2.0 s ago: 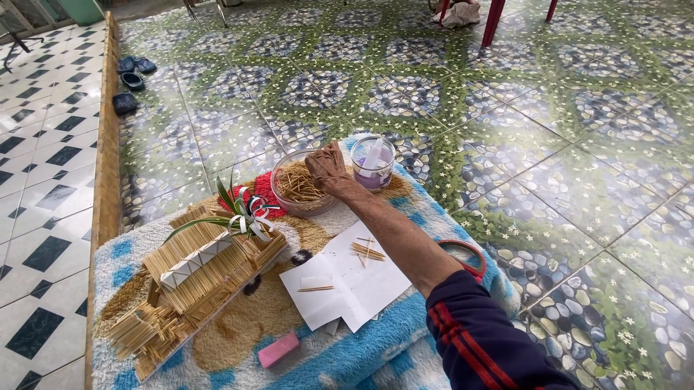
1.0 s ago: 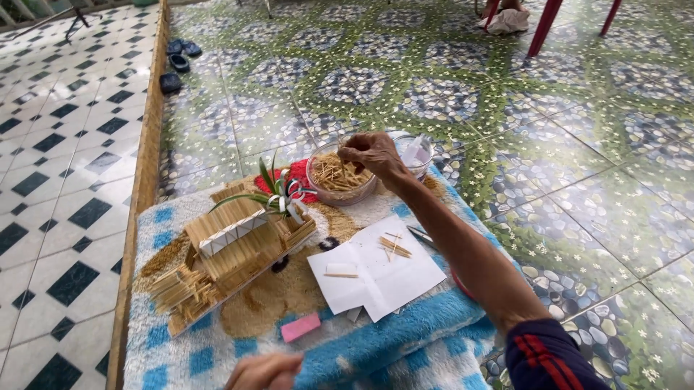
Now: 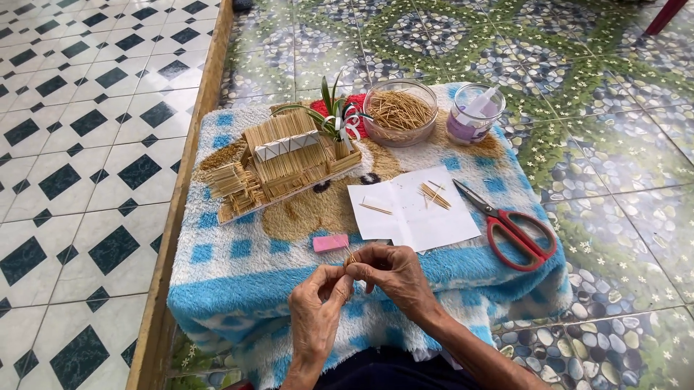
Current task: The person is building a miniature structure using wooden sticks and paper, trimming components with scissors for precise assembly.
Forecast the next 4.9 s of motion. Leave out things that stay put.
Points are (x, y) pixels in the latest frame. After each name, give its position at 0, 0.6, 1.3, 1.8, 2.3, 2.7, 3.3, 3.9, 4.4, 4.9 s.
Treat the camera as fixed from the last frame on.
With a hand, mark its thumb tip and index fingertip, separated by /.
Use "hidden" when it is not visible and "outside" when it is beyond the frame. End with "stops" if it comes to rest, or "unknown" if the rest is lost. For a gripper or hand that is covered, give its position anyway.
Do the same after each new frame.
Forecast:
bunch of thin wooden sticks: (350, 259) (339, 270) (335, 268) (331, 283) (332, 286) (333, 289) (338, 289) (338, 289) (337, 293) (334, 295)
left hand: (352, 274)/(351, 279) (340, 273)/(341, 274) (339, 276)/(344, 274) (330, 277)/(332, 280) (331, 286)/(337, 286) (335, 288)/(338, 289) (338, 289)/(343, 290) (340, 289)/(344, 289) (338, 292)/(342, 291) (338, 294)/(340, 294)
right hand: (348, 266)/(349, 272) (343, 275)/(346, 271) (342, 284)/(336, 267) (398, 241)/(389, 208) (454, 184)/(452, 183) (445, 178)/(442, 176) (444, 184)/(441, 184) (439, 183)/(442, 184) (444, 170)/(443, 165) (432, 103)/(420, 105)

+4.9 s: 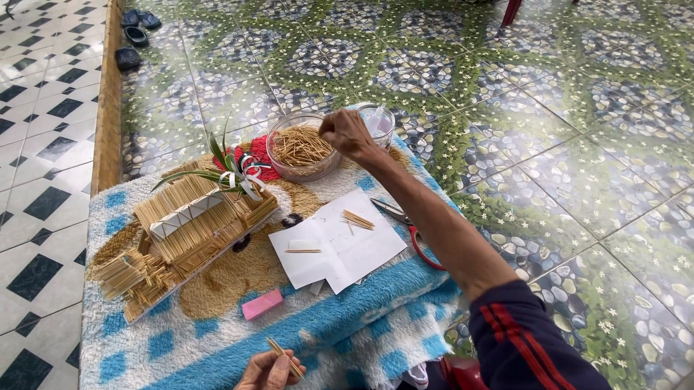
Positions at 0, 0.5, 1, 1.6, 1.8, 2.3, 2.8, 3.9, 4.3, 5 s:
bunch of thin wooden sticks: (285, 359) (290, 355) (283, 359) (289, 359) (296, 357) (225, 368) (258, 366) (262, 368) (267, 382) (262, 375)
pink rectangular block: (262, 304) (262, 304) (262, 304) (262, 304) (262, 304) (251, 305) (252, 323) (265, 319) (252, 364) (257, 350)
left hand: (288, 355)/(292, 354) (289, 351)/(294, 356) (284, 352)/(294, 352) (298, 354)/(302, 358) (300, 356)/(301, 354) (226, 371)/(236, 363) (265, 374)/(263, 369) (268, 378)/(272, 372) (270, 377)/(268, 377) (265, 376)/(266, 371)
right hand: (333, 133)/(322, 138) (287, 334)/(261, 301) outside/(254, 329) (284, 351)/(288, 349) (283, 342)/(290, 344) (255, 308)/(253, 300) (269, 331)/(243, 328) (277, 339)/(259, 333) (272, 348)/(255, 346) (273, 350)/(254, 351)

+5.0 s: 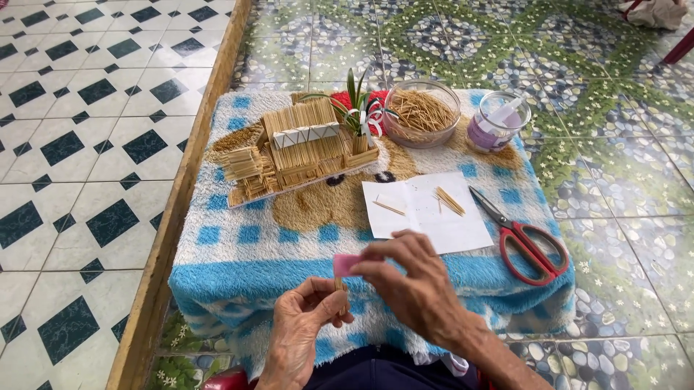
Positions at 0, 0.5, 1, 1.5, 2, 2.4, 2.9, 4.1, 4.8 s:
bunch of thin wooden sticks: (339, 289) (326, 276) (338, 264) (317, 272) (308, 271) (325, 282) (334, 285) (331, 276) (336, 287)
pink rectangular block: (348, 265) (341, 239) (345, 237) (345, 237) (339, 232) (344, 241) (350, 261) (328, 292) (353, 247)
left hand: (343, 290)/(342, 288) (328, 287)/(332, 281) (307, 272)/(331, 276) (326, 281)/(329, 275) (314, 276)/(318, 274) (333, 292)/(336, 290) (338, 297)/(346, 290) (342, 297)/(343, 294) (344, 295)/(340, 299)
right hand: (359, 272)/(351, 264) (336, 249)/(330, 225) (345, 270)/(342, 269) (338, 273)/(338, 270) (347, 240)/(345, 232) (351, 255)/(342, 245) (365, 269)/(354, 257) (357, 285)/(343, 276) (361, 266)/(352, 254)

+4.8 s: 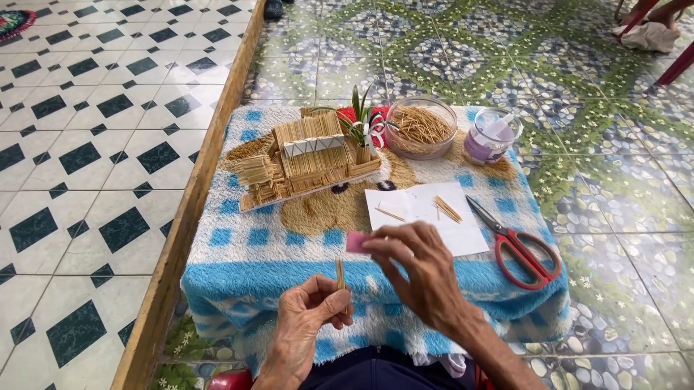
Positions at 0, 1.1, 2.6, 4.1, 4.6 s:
bunch of thin wooden sticks: (342, 283) (322, 265) (311, 267) (318, 262) (312, 258)
pink rectangular block: (358, 242) (332, 236) (316, 248) (333, 226) (331, 232)
left hand: (349, 290)/(345, 294) (328, 277)/(332, 275) (316, 272)/(318, 267) (320, 277)/(327, 273) (314, 275)/(321, 272)
right hand: (365, 262)/(357, 249) (336, 244)/(328, 240) (329, 255)/(321, 245) (338, 247)/(327, 238) (336, 235)/(329, 218)

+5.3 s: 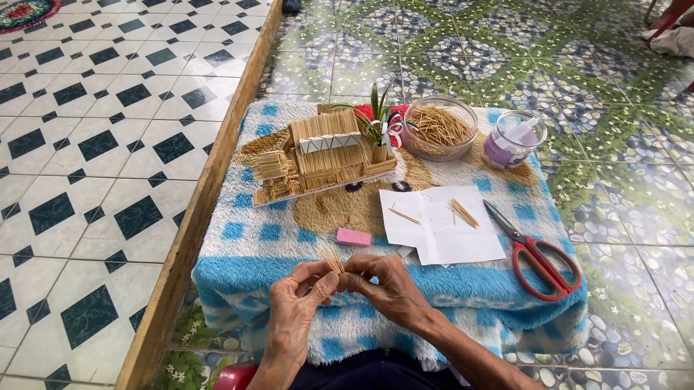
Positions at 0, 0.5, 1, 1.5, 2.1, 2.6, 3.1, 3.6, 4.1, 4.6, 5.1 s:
bunch of thin wooden sticks: (334, 264) (321, 263) (313, 260) (324, 276) (330, 263) (325, 261) (338, 267) (320, 258) (319, 265) (318, 257) (330, 262)
pink rectangular block: (354, 237) (354, 237) (345, 231) (320, 261) (339, 236) (343, 235) (353, 233) (349, 233) (329, 248) (348, 224) hidden
left hand: (335, 277)/(335, 265) (328, 271)/(331, 272) (323, 271)/(324, 267) (333, 278)/(337, 273) (333, 279)/(339, 273) (330, 275)/(332, 272) (339, 278)/(344, 274) (325, 273)/(332, 269) (321, 271)/(325, 270) (322, 271)/(326, 266) (336, 278)/(339, 277)
right hand: (335, 277)/(337, 288) (342, 265)/(341, 262) (349, 242)/(349, 233) (342, 256)/(331, 249) (350, 251)/(342, 241) (353, 236)/(355, 235) (336, 256)/(338, 268) (350, 236)/(346, 229) (338, 256)/(328, 235) (354, 240)/(350, 217) (344, 241)/(324, 230)

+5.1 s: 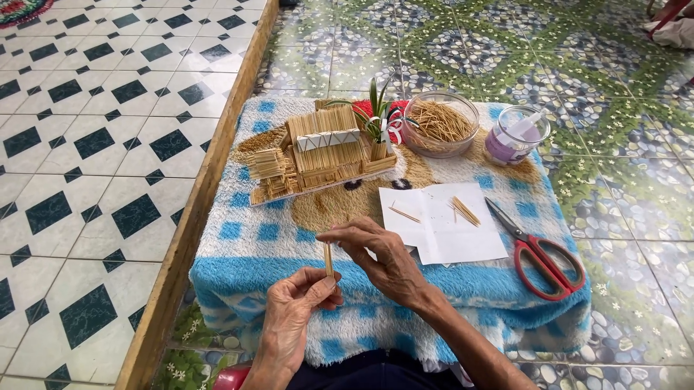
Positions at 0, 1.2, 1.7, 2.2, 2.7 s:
bunch of thin wooden sticks: (329, 263) (329, 272) (346, 284) (376, 294) (346, 239)
left hand: (334, 280)/(338, 279) (334, 281)/(339, 282) (350, 288)/(350, 293) (378, 298)/(378, 298) (348, 247)/(349, 245)
right hand: (342, 244)/(321, 232) (343, 248)/(322, 237) (342, 266)/(347, 275) (443, 267)/(437, 261) (540, 265)/(547, 252)

